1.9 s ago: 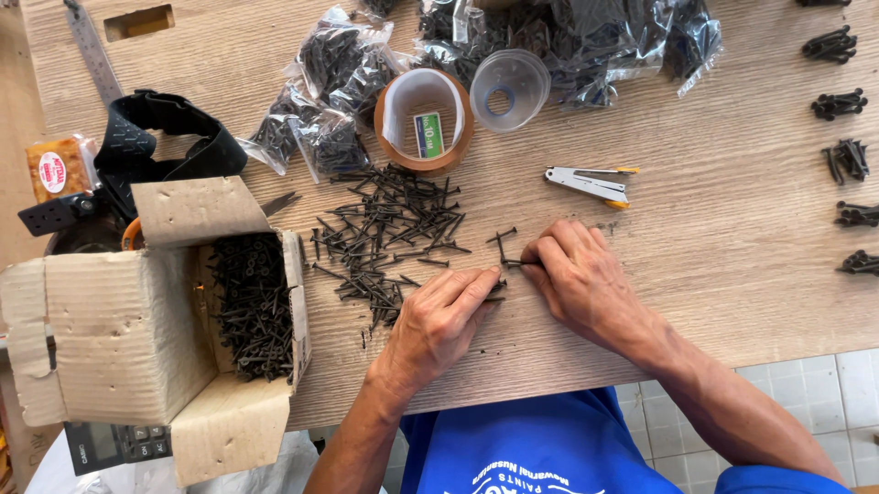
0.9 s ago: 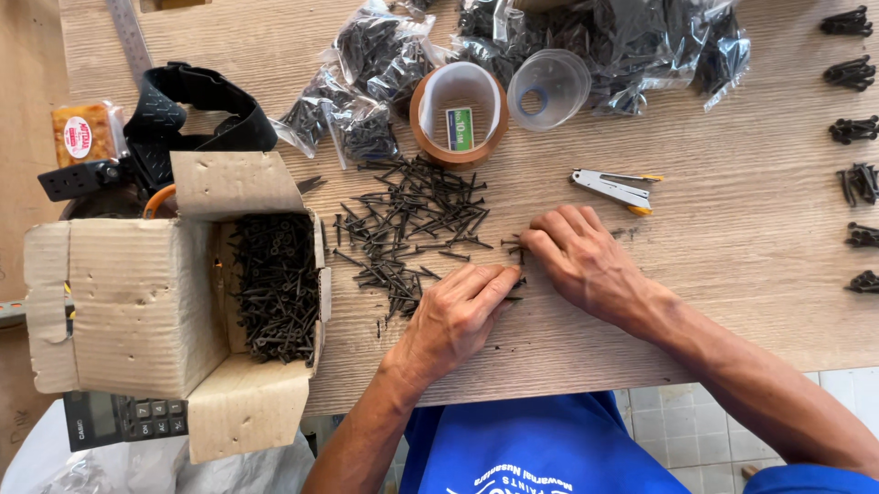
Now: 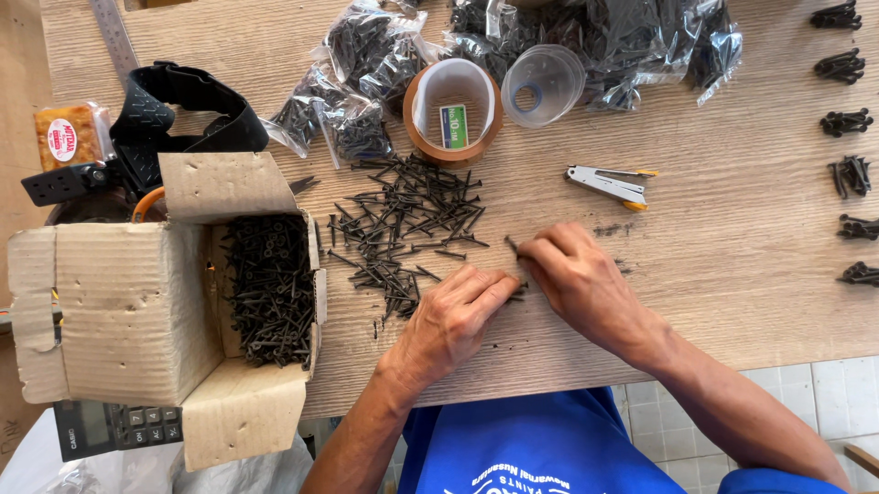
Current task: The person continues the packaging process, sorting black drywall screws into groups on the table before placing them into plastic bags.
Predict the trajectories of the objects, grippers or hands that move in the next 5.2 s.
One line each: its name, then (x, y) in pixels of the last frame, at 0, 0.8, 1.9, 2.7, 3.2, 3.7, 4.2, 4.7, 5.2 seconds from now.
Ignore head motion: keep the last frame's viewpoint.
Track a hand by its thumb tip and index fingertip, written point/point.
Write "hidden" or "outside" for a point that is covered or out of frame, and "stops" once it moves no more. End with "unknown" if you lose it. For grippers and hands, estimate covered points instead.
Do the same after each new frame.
left hand: (506, 295)/(519, 284) (508, 306)/(513, 267) (513, 308)/(525, 259) (516, 310)/(532, 274) (516, 307)/(517, 289) (517, 308)/(513, 279) (509, 310)/(509, 256) (509, 310)/(512, 262) (509, 312)/(515, 265)
right hand: (529, 259)/(523, 253) (534, 293)/(526, 280) (538, 298)/(526, 276) (568, 299)/(559, 263) (552, 288)/(536, 266) (539, 282)/(529, 274) (530, 280)/(538, 279) (534, 285)/(541, 287) (523, 291)/(528, 289)

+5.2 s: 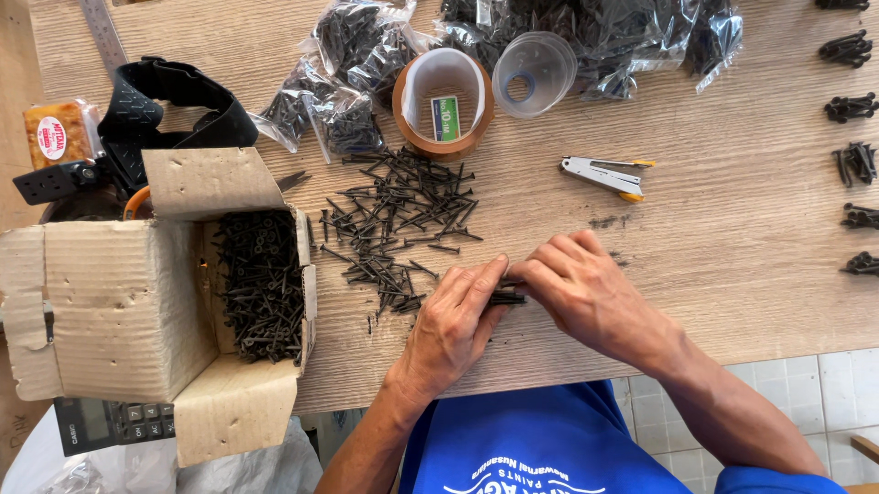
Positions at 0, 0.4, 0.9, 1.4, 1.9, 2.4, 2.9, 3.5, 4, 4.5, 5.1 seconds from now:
bunch of black screws: (507, 294) (507, 292) (507, 296) (564, 295) (684, 231) (753, 37) (739, 27) (761, 36) (769, 33) (762, 25) (760, 23)
clear plastic bag of screws: (713, 41) (713, 41) (713, 41) (713, 41) (713, 41) (713, 41) (712, 34) (709, 34) (725, 3) outside (700, 17)
left hand: (505, 304)/(509, 256) (506, 304)/(509, 253) (500, 311)/(510, 262) (546, 294)/(571, 274) (662, 292)/(679, 268) (822, 62)/(773, 40) (780, 65)/(758, 48) (799, 66)/(755, 34) (795, 47)/(726, 18) (786, 51)/(703, 17) (789, 62)/(737, 32)
right hand: (518, 283)/(524, 281) (521, 280)/(514, 261) (518, 309)/(509, 279) (579, 299)/(569, 282) (695, 239)/(700, 222) (752, 43)/(756, 47) (738, 27)/(746, 11) (766, 18)/(775, 4) (740, 43)/(772, 9) (743, 31)/(770, 8) (769, 23)/outside

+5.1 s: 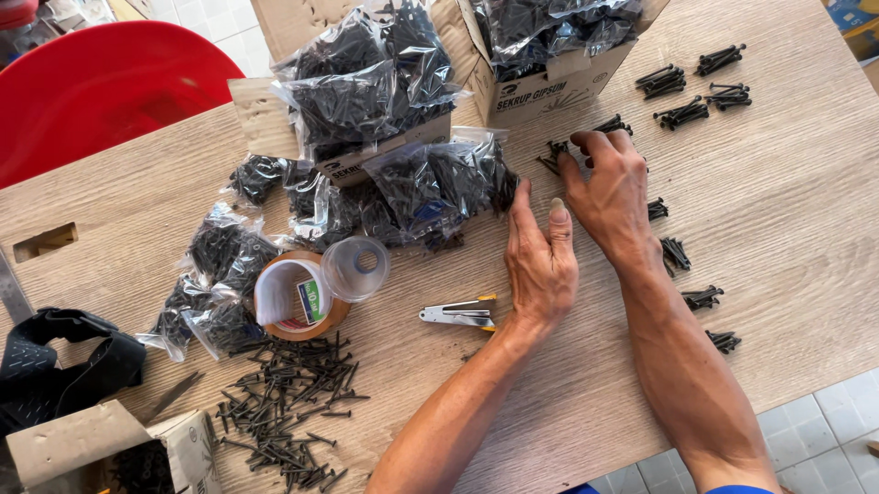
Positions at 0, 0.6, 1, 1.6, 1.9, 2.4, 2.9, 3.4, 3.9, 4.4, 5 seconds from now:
bunch of black screws: (558, 156) (562, 148) (562, 137) (562, 135) (550, 146) (561, 151) stops
bunch of black screws: hidden hidden hidden hidden hidden hidden (395, 412) (410, 440) (406, 443) (414, 453) (397, 489)
left hand: (560, 210)/(527, 181) (574, 240)/(542, 204) (555, 334)/(536, 290) (509, 421)/(499, 383) (407, 438)/(402, 413) (331, 431)/(324, 406) (385, 446)/(377, 423) (388, 450)/(396, 433) (400, 457)/(402, 445) (404, 474)/(412, 461) outside
right hand: (562, 157)/(573, 137) (553, 155)/(565, 132) (558, 145)/(565, 138) (550, 145)/(566, 131) (542, 162)/(549, 142) (355, 416)/(326, 400) (435, 424)/(417, 407) (439, 433)/(436, 425) (430, 438)/(410, 424) (444, 396)/(443, 393) (400, 424)/(394, 422)

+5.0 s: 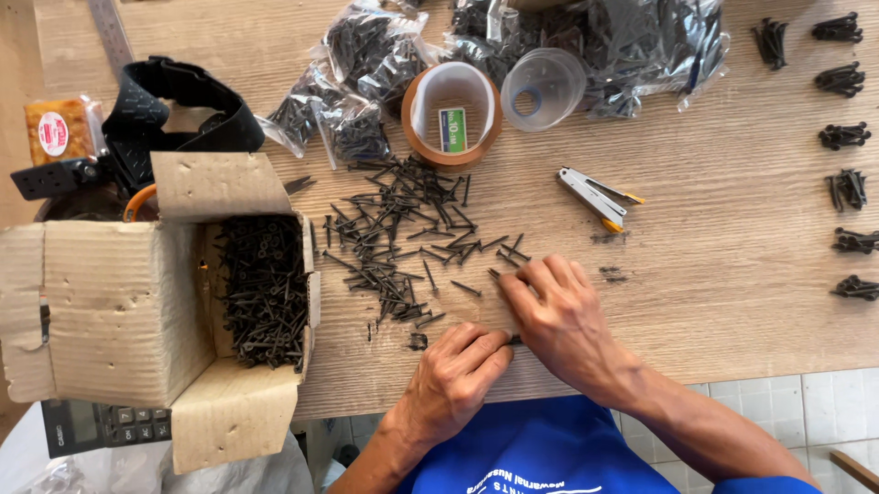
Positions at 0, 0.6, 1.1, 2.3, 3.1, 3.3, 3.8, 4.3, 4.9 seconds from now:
bunch of black screws: (512, 339) (522, 339) (521, 337) (514, 341) (511, 337) (525, 334) (692, 215) (754, 103) (760, 100)
left hand: (504, 349)/(506, 352) (517, 347)/(521, 326) (502, 338)/(519, 330) (500, 342)/(514, 337) (492, 341)/(508, 317) (507, 344)/(522, 320) (692, 295)/(717, 250) (741, 193)/(777, 117) (746, 196)/(777, 134)
right hand: (514, 287)/(506, 284) (530, 284)/(527, 271) (510, 260)/(521, 238) (480, 300)/(468, 291) (524, 338)/(511, 326) (539, 338)/(525, 329) (696, 223)/(701, 215) (757, 110)/(764, 102) (765, 109)/(768, 82)

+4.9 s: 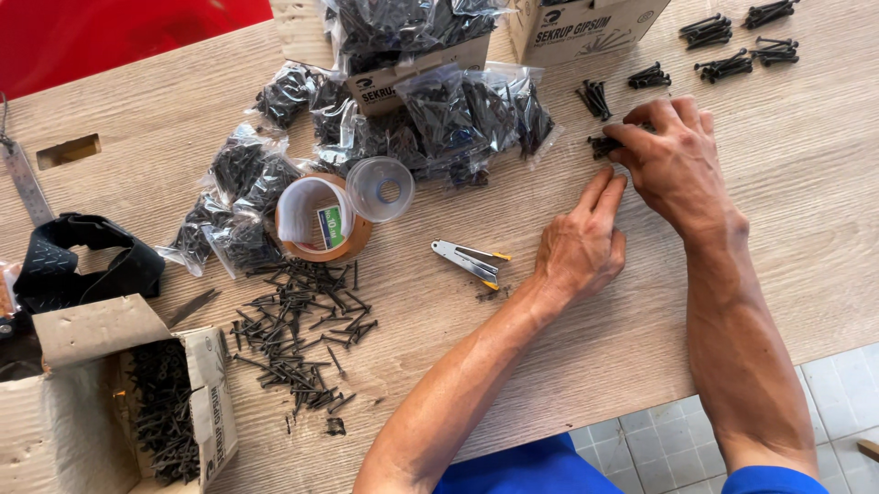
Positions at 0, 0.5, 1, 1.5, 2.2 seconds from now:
bunch of black screws: (604, 145) (593, 147) (588, 155) stops
bunch of black screws: hidden hidden (330, 343) (405, 358) (418, 358)
left hand: (612, 233)/(621, 175) (600, 265)/(603, 221) (323, 378)/(320, 357) (383, 386)/(380, 362) (402, 375)/(405, 370)
right hand: (611, 152)/(607, 129) (588, 162)/(590, 148) (366, 338)/(350, 340) (430, 373)/(420, 353) (439, 374)/(432, 366)

